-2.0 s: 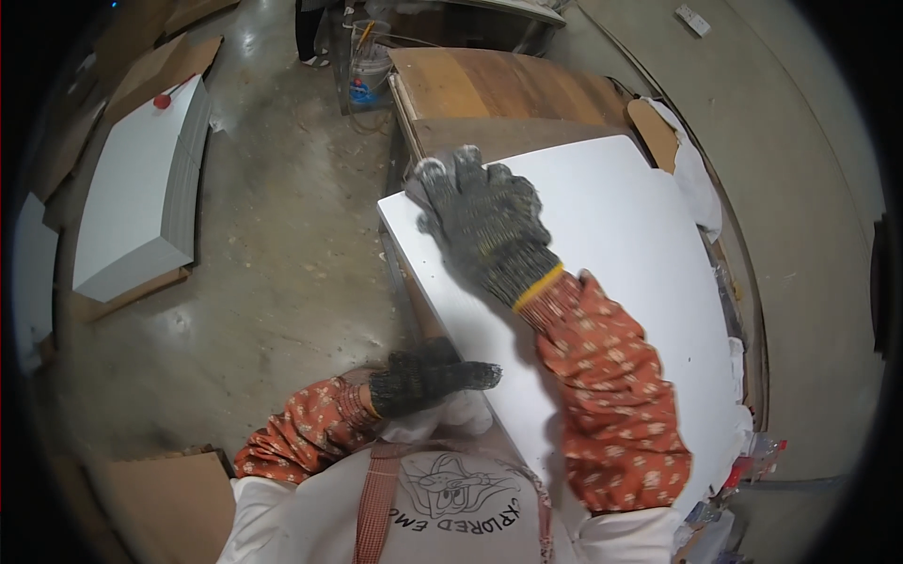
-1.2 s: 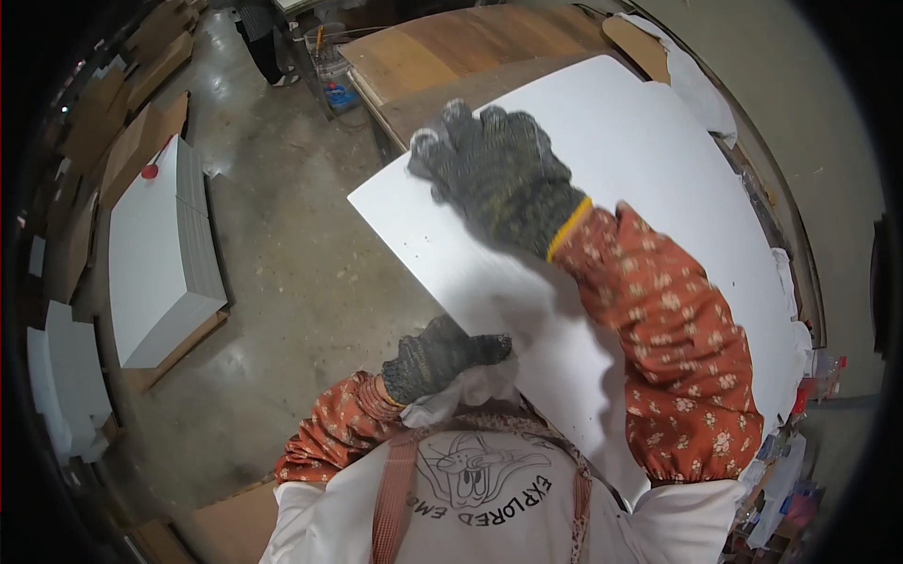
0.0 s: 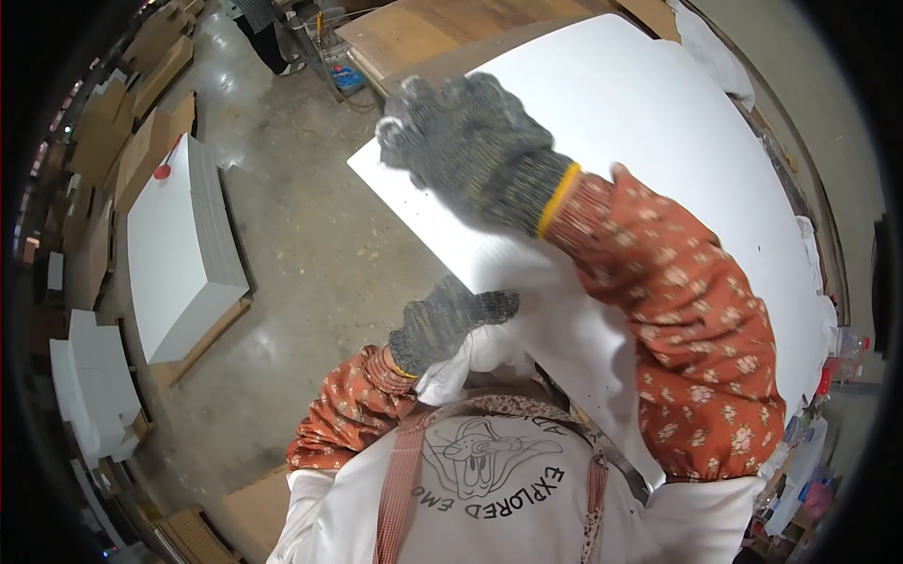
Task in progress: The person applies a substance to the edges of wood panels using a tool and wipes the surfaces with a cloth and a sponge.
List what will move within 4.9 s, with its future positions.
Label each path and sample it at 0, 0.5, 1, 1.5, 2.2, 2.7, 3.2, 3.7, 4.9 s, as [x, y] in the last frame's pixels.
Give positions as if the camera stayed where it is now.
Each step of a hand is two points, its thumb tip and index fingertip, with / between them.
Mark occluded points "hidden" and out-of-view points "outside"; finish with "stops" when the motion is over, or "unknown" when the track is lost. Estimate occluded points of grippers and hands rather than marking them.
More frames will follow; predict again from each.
white wood panel: [607, 211] [662, 244] stops
white wiping cloth: [473, 360] [434, 358] [454, 251] [342, 108] [582, 211] [651, 304] [733, 381] [734, 368] [685, 556]
left hand: [501, 303]/[507, 264] [410, 304]/[410, 273] [567, 332]/[608, 292] [354, 97]/[338, 70] [567, 231]/[595, 157] [619, 318]/[668, 216] [730, 367]/[746, 341] [718, 287]/[750, 284] [690, 560]/[693, 552]
right hand: [422, 160]/[414, 140] [491, 160]/[473, 94] [756, 334]/[781, 299] [708, 544]/[724, 539] [704, 538]/[710, 544] [708, 555]/outside [746, 486]/[792, 492] [722, 453]/[755, 440] outside

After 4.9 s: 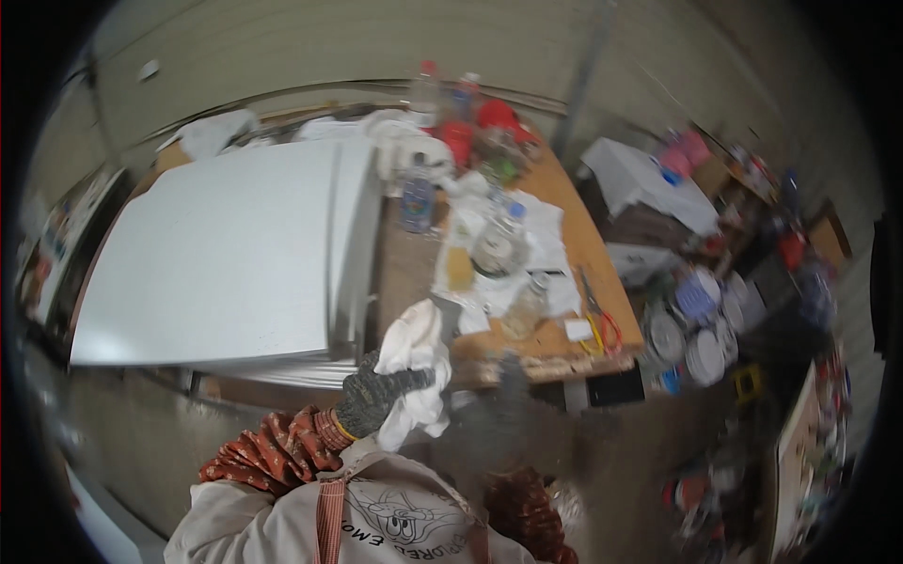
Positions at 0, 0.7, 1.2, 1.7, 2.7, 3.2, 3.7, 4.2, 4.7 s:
white wiping cloth: [416, 369] [333, 444] [266, 417] [192, 389] [104, 332] [109, 335] [155, 326] [164, 313] [280, 335]
clear bottle with white cap: [526, 306] [549, 294] [352, 385] [200, 394] [320, 249] [410, 312] [425, 296] [402, 326] [417, 343]
left hand: [425, 364]/[438, 357] [317, 433]/[317, 408] [258, 405]/[255, 381] [189, 418]/[189, 406] [108, 346]/[99, 334] [110, 350]/[102, 341] [155, 340]/[153, 323] [162, 329]/[162, 309] [258, 347]/[268, 321]
right hand: [522, 389]/[511, 376] [522, 290]/[558, 273] [360, 413]/[352, 366] [207, 420]/[188, 391] [287, 279]/[323, 241] [388, 333]/[414, 299] [399, 324]/[444, 293] [370, 347]/[419, 313] [378, 367]/[423, 336]

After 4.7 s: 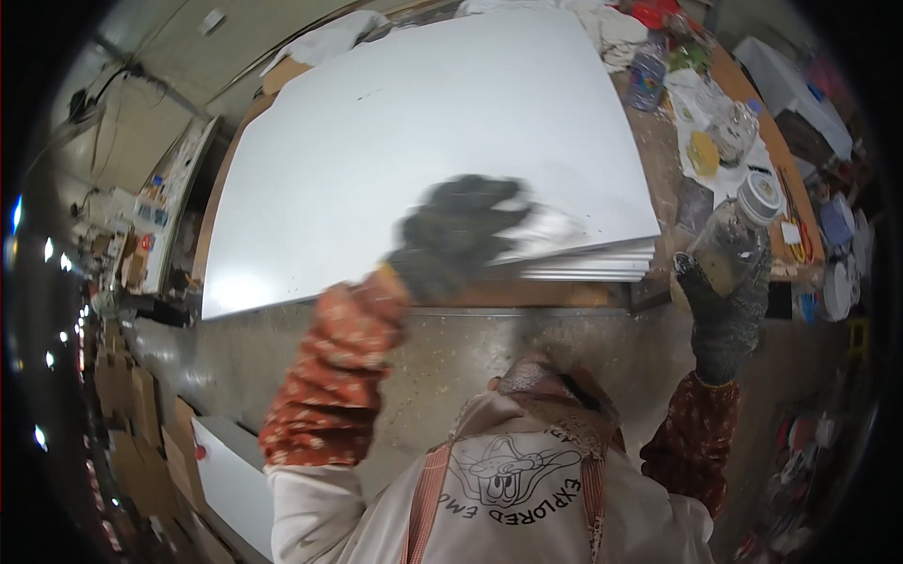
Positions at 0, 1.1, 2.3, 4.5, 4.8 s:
white wiping cloth: [539, 228] [300, 217] [432, 231] [507, 136] [437, 137]
clear bottle with white cap: [734, 237] [484, 237] [678, 185] [723, 258] [646, 200]
left hand: [504, 248]/[519, 212] [290, 234]/[281, 215] [398, 244]/[401, 216] [499, 152]/[502, 128] [417, 152]/[411, 126]
right hand: [685, 264]/[734, 229] [529, 258]/[491, 187] [649, 235]/[694, 168] [730, 279]/[754, 244] [676, 216]/[663, 173]

